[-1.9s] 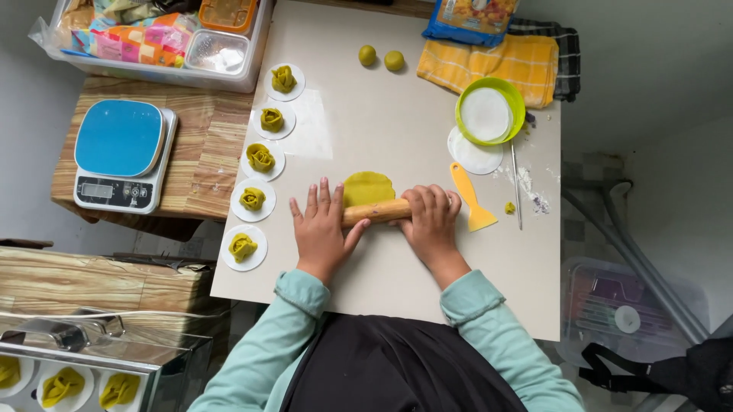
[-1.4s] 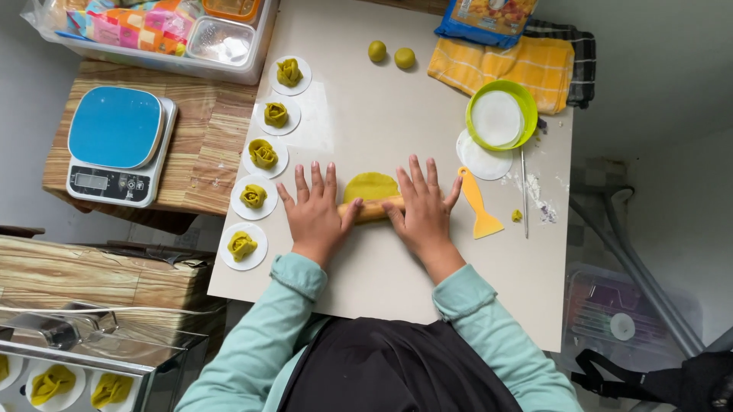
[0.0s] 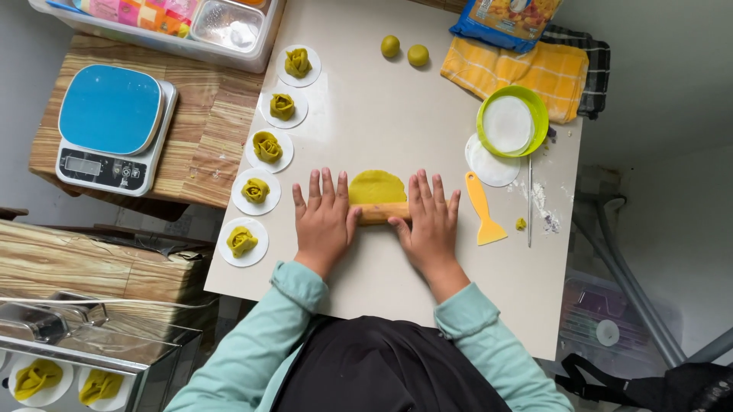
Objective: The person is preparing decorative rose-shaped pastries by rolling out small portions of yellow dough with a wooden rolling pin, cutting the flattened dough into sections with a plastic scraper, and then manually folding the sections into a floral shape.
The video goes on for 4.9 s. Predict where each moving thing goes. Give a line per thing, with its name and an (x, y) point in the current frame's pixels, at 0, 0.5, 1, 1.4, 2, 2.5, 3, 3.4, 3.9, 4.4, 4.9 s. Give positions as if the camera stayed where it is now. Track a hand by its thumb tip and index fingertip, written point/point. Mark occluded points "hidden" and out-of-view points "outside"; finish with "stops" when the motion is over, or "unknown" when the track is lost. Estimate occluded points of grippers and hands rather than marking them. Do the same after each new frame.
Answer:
wooden rolling pin: (378, 213) (372, 185) (374, 186) (376, 208) (377, 205) (378, 181) (380, 191) (375, 203) (377, 208) (382, 180) (382, 174)
left hand: (360, 207)/(345, 174) (361, 151)/(335, 120) (359, 157)/(336, 127) (364, 199)/(348, 164) (374, 201)/(348, 157) (374, 156)/(342, 114) (371, 174)/(341, 130) (370, 195)/(343, 152) (374, 205)/(345, 163) (378, 155)/(346, 107) (376, 142)/(343, 97)
right hand: (388, 221)/(411, 179) (388, 162)/(407, 133) (389, 163)/(408, 136) (387, 203)/(406, 174) (391, 201)/(407, 169) (390, 160)/(409, 128) (389, 173)/(406, 147) (387, 196)/(410, 165) (387, 210)/(416, 172) (393, 158)/(421, 121) (394, 150)/(424, 113)

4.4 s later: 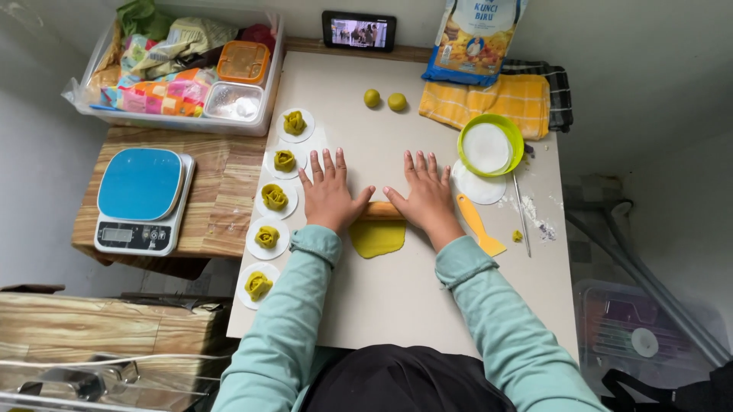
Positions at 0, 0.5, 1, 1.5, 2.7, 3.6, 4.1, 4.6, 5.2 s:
wooden rolling pin: (379, 211) (379, 205) (378, 230) (378, 245) (458, 188) stops
left hand: (372, 189)/(340, 152) (369, 178)/(335, 144) (371, 223)/(345, 187) (371, 261)/(346, 222) (399, 217)/(389, 194) (388, 218)/(389, 212) (384, 238)/(386, 231) (362, 221)/(358, 222) (364, 229)/(342, 197)
right hand: (386, 190)/(407, 154) (386, 182)/(408, 148) (389, 229)/(405, 191) (400, 259)/(405, 224) (457, 225)/(451, 217) stops

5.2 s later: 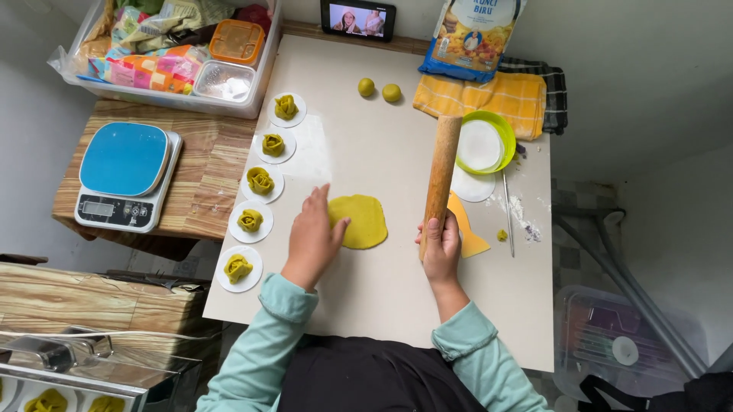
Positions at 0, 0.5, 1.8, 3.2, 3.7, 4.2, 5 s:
wooden rolling pin: (440, 183) (439, 183) (437, 184) (435, 184) (435, 183) (433, 183) (362, 249)
left hand: (346, 220)/(326, 186) (376, 240)/(359, 206) (358, 254)/(338, 217) (362, 271)/(342, 232) (363, 265)/(343, 226) (364, 264)/(342, 223) (349, 244)/(328, 208)
right hand: (437, 218)/(432, 209) (438, 217)/(432, 207) (435, 217)/(431, 209) (434, 217)/(431, 207) (433, 217)/(430, 208) (433, 218)/(429, 208) (379, 257)/(376, 236)

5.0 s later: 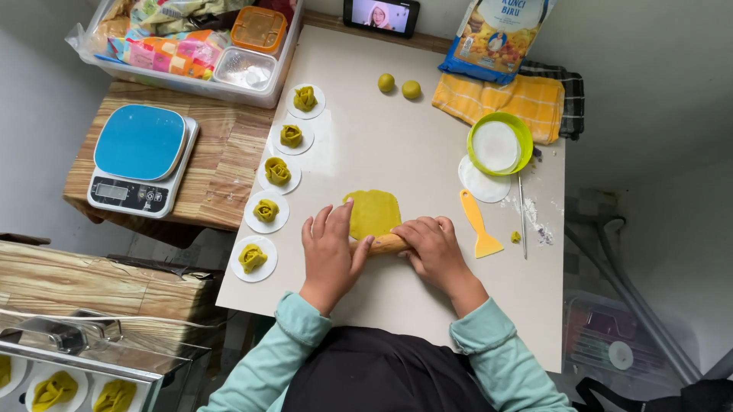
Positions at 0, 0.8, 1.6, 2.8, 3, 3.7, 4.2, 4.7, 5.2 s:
wooden rolling pin: (383, 244) (373, 214) (372, 218) (369, 201) (370, 201) (374, 231) (371, 205) (371, 189) (371, 214)
left hand: (370, 238)/(352, 201) (376, 183)/(352, 145) (359, 181)/(340, 155) (358, 151)/(341, 124) (357, 152)/(340, 126) (361, 218)/(337, 184) (361, 177)/(338, 144) (364, 144)/(336, 112) (365, 202)/(344, 166)
right hand: (397, 253)/(396, 232) (380, 192)/(391, 166) (380, 199)/(392, 175) (385, 169)/(403, 143) (387, 170)/(403, 145) (380, 223)/(393, 193) (374, 180)/(373, 158) (365, 149)/(381, 128) (367, 207)/(378, 169)

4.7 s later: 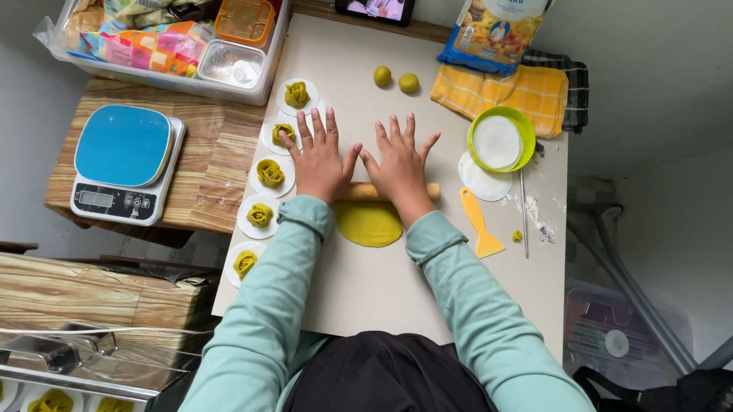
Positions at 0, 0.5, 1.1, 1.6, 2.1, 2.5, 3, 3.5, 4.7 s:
wooden rolling pin: (369, 191) (369, 218) (369, 245) (370, 245) (374, 237) (385, 222) (385, 238) (379, 247) (366, 190)
left hand: (360, 145)/(329, 111) (362, 205)/(339, 168) (346, 267)/(342, 222) (348, 262)/(342, 218) (377, 219)/(362, 180) (404, 188)/(377, 151) (395, 205)/(374, 164) (361, 233)/(340, 199) (340, 153)/(328, 116)
right hand: (361, 150)/(378, 126) (364, 210)/(375, 170) (364, 270)/(378, 230) (372, 265)/(375, 233) (375, 263)/(382, 230) (386, 232)/(407, 192) (375, 255)/(397, 212) (399, 255)/(377, 233) (349, 157)/(354, 129)

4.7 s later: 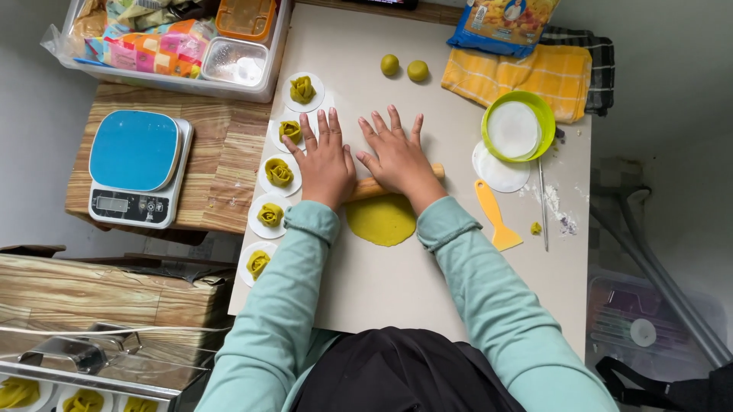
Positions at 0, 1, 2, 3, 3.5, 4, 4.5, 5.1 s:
wooden rolling pin: (376, 185) (388, 249) (436, 165) (440, 161) stops
left hand: (347, 148)/(333, 111) (372, 274)/(367, 239) (375, 231)/(349, 194) (372, 213)/(349, 178) (379, 217)/(363, 185) (376, 214)/(357, 190) stops
right hand: (356, 152)/(361, 123) (387, 288)/(395, 250) (440, 188)/(450, 164) (494, 221)/(499, 209) stops

